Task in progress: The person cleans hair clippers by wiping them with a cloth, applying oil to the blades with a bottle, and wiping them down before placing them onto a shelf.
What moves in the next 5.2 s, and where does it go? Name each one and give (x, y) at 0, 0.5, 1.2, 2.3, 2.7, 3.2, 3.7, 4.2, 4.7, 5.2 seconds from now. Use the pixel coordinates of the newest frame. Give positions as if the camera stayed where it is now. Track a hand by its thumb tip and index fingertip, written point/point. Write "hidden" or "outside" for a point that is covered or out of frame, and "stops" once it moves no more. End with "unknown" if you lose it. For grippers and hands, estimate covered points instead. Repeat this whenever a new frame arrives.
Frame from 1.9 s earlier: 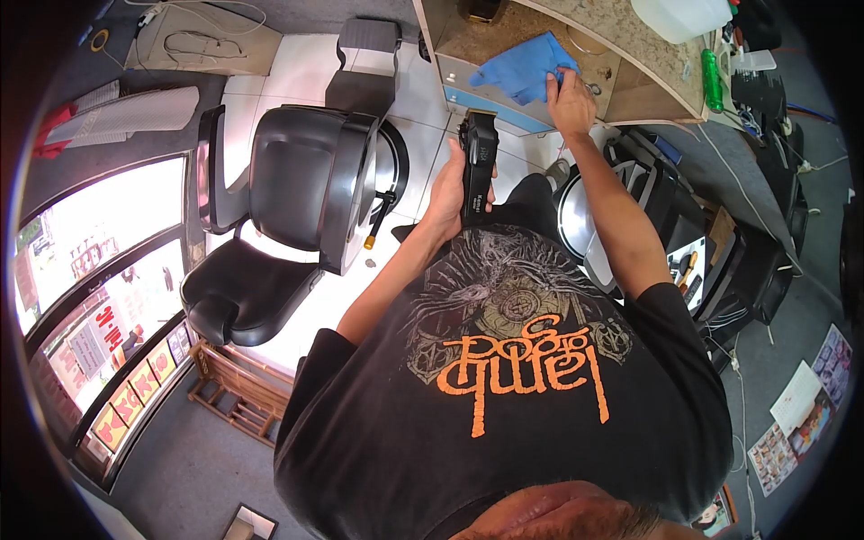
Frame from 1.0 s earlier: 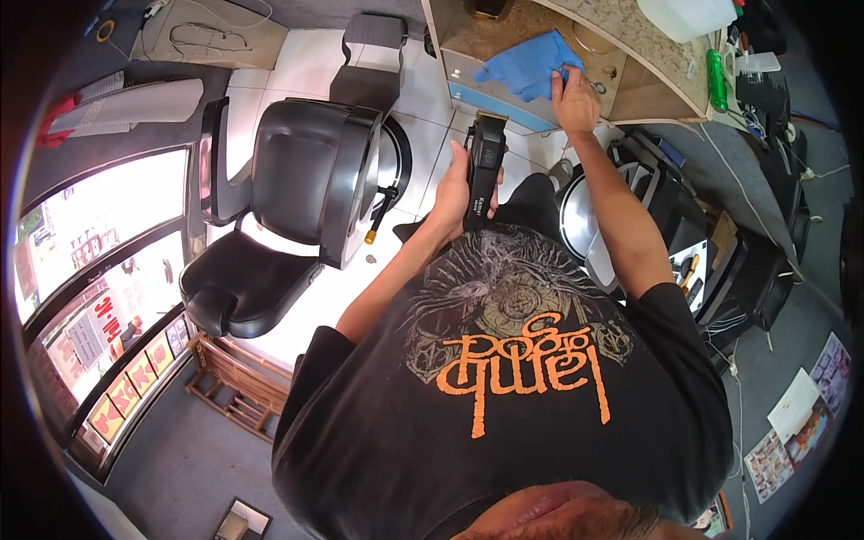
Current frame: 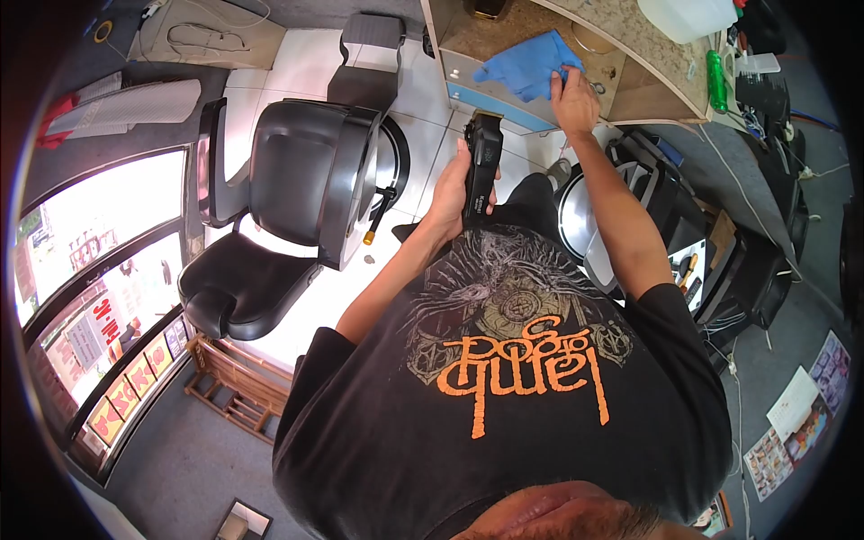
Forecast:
black hair clipper: (482, 166) (477, 163) (481, 157) (481, 157) (477, 154) (485, 157) (488, 158) (486, 157) (486, 153) (485, 148)
left hand: (446, 139)/(493, 162) (450, 138)/(489, 158) (454, 134)/(494, 151) (455, 130)/(489, 150) (455, 131)/(494, 140) (458, 133)/(493, 154) (462, 134)/(497, 154) (461, 130)/(497, 153) (458, 128)/(495, 147) (501, 170)/(500, 139)

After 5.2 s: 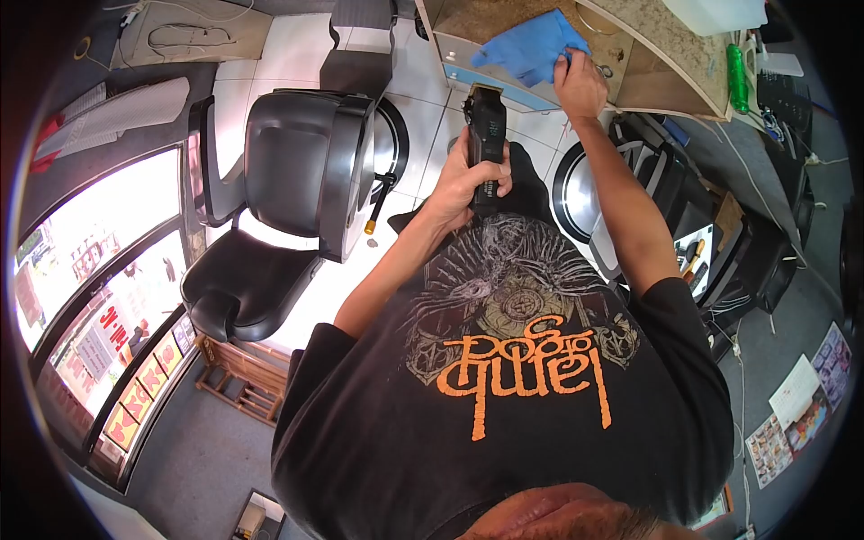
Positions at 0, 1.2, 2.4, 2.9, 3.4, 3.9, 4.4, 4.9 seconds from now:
black hair clipper: (486, 144) (474, 143) (530, 164) (484, 169) (478, 163) (467, 160) (478, 160) (481, 162)
blue cloth: (529, 47) (525, 45) (527, 50) (561, 124) (545, 145) (543, 135) (517, 127) (523, 122)
left hand: (504, 169)/(502, 133) (435, 113)/(492, 127) (476, 124)/(570, 136) (451, 131)/(526, 130) (452, 124)/(523, 128) (442, 124)/(508, 129) (458, 119)/(511, 149) (464, 122)/(517, 154)
right hand: (561, 58)/(569, 54) (548, 44)/(578, 38) (559, 38)/(568, 38) (610, 110)/(588, 96) (562, 126)/(550, 117) (584, 90)/(544, 89) (519, 97)/(501, 96) (516, 105)/(514, 111)

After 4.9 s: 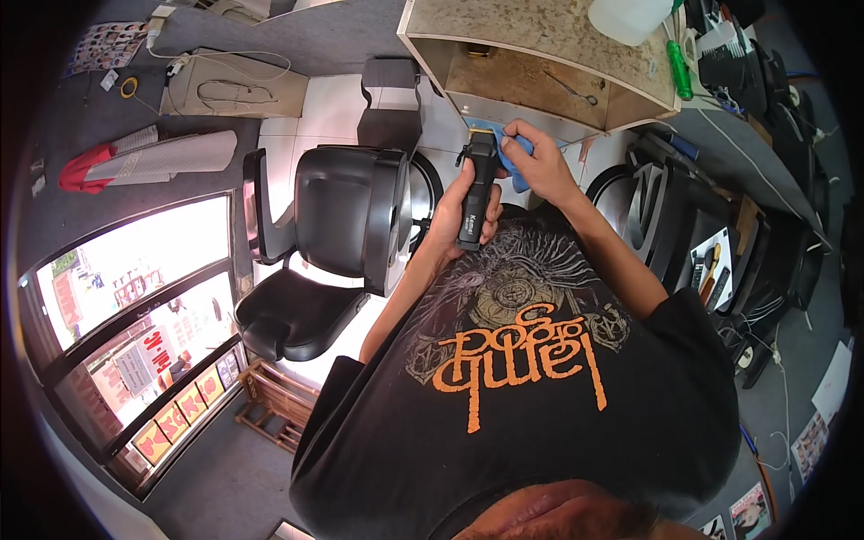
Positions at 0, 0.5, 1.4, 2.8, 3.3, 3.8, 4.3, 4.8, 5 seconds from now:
black hair clipper: (479, 186) (473, 186) (478, 185) (462, 177) (475, 179) (466, 175) (461, 178) (461, 181) (446, 182)
blue cloth: (510, 154) (516, 155) (513, 151) (506, 147) (514, 147) (511, 138) (511, 150) (555, 136) (527, 160)
left hand: (463, 158)/(507, 178) (458, 160)/(496, 175) (464, 158)/(504, 180) (440, 151)/(485, 170) (465, 156)/(484, 178) (444, 149)/(490, 170) (438, 150)/(485, 173) (436, 154)/(486, 177) (420, 158)/(469, 174)
right hand: (502, 142)/(503, 147) (516, 124)/(510, 129) (501, 149)/(508, 145) (496, 143)/(499, 129) (493, 146)/(502, 141) (495, 133)/(499, 121) (500, 145)/(497, 135) (490, 150)/(492, 142) (491, 163)/(491, 155)

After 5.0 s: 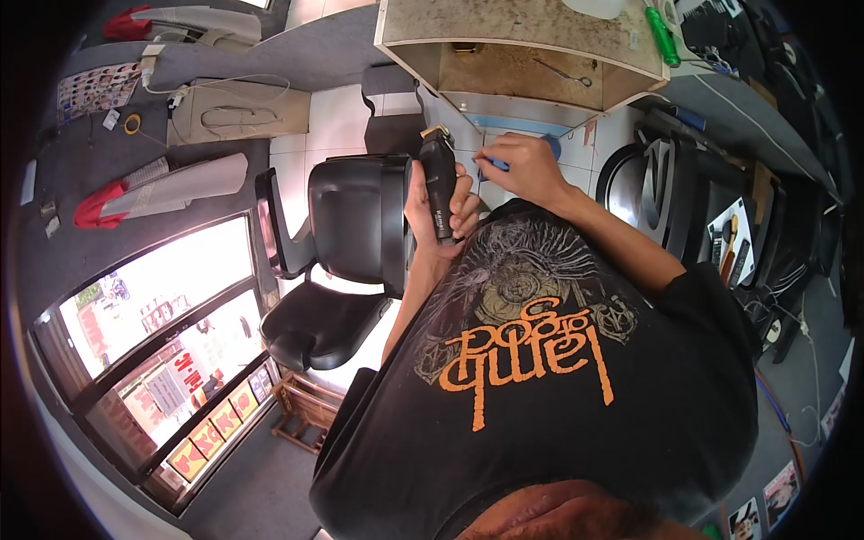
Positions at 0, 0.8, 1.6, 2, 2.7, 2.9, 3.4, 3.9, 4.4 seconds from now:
black hair clipper: (440, 182) (427, 179) (440, 178) (437, 179) (444, 180) (449, 180) (452, 181) (461, 182) (444, 179)
blue cloth: (520, 151) (502, 148) (512, 137) (525, 148) (647, 182) (710, 202) (616, 251) (561, 179) (535, 148)
left hand: (412, 162)/(462, 172) (401, 163)/(435, 191) (405, 160)/(467, 164) (403, 162)/(465, 155) (416, 161)/(473, 163) (422, 158)/(479, 163) (428, 162)/(480, 171) (439, 159)/(487, 170) (417, 160)/(468, 158)
right hand: (484, 158)/(483, 150) (502, 113)/(493, 112) (538, 95)/(515, 94) (548, 96)/(516, 109) (632, 166)/(637, 153) (710, 178)/(711, 165) (633, 246)/(636, 237) (580, 165)/(576, 158) (571, 176)/(549, 172)

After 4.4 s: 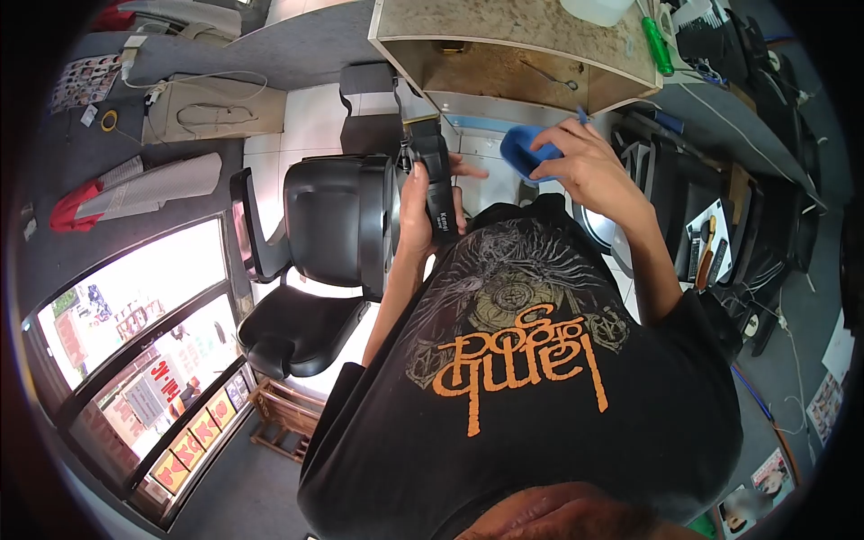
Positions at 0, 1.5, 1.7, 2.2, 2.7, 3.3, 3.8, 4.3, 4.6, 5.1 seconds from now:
black hair clipper: (437, 180) (439, 174) (440, 179) (444, 181) (431, 177) (449, 182) (456, 184) (462, 183) (469, 188) (480, 192)
blue cloth: (528, 150) (515, 145) (513, 169) (512, 148) (517, 151) (508, 146) (481, 136) (505, 118) (465, 147) (501, 131)
left hand: (411, 160)/(461, 158) (419, 157)/(461, 157) (419, 159)/(460, 160) (425, 160)/(462, 161) (408, 163)/(452, 160) (429, 166)/(470, 165) (428, 159)/(485, 187) (459, 164)/(476, 185) (482, 179)/(479, 196) (482, 173)/(491, 199)
right hand: (563, 179)/(542, 174) (558, 123)/(516, 125) (548, 120)/(515, 136) (534, 153)/(526, 138) (555, 158)/(534, 137) (541, 134)/(525, 117) (487, 153)/(480, 132) (514, 134)/(514, 99) (495, 160)/(479, 142) (515, 140)/(500, 113)

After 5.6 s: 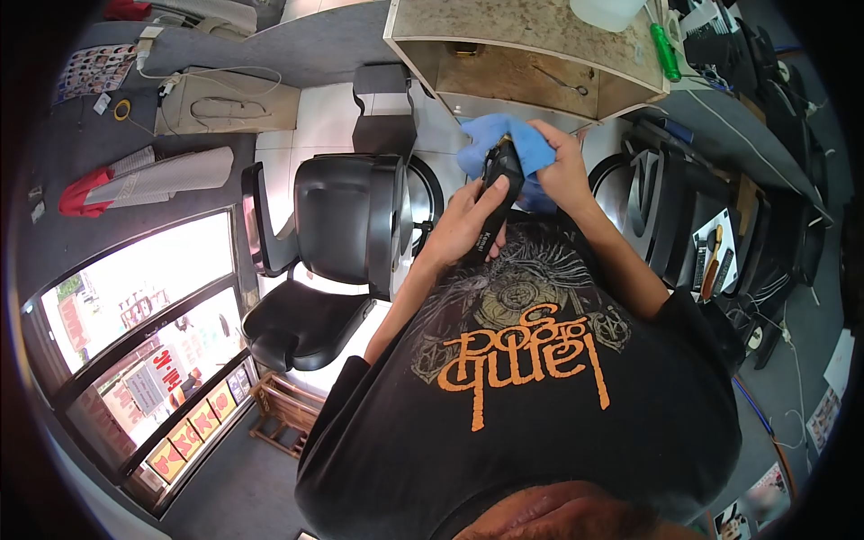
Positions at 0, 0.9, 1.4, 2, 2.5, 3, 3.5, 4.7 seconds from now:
black hair clipper: (498, 193) (481, 191) (488, 178) (471, 168) (483, 169) (483, 175) (493, 146) hidden
blue cloth: (516, 144) (542, 130) (528, 131) (536, 129) (563, 125) (547, 157) (576, 183) (627, 220)
left hand: (503, 175)/(516, 201) (461, 166)/(506, 190) (509, 185)/(479, 181) (490, 174)/(460, 172) (498, 185)/(468, 150) (502, 189)/(467, 169) (492, 120)/(498, 141) (508, 51)/(495, 39)
right hand: (519, 142)/(510, 126) (571, 111)/(553, 104) (530, 143)/(524, 120) (563, 115)/(555, 102) (568, 121)/(565, 102) (569, 126)/(557, 123) (593, 174)/(583, 169) (644, 225)/(638, 218)

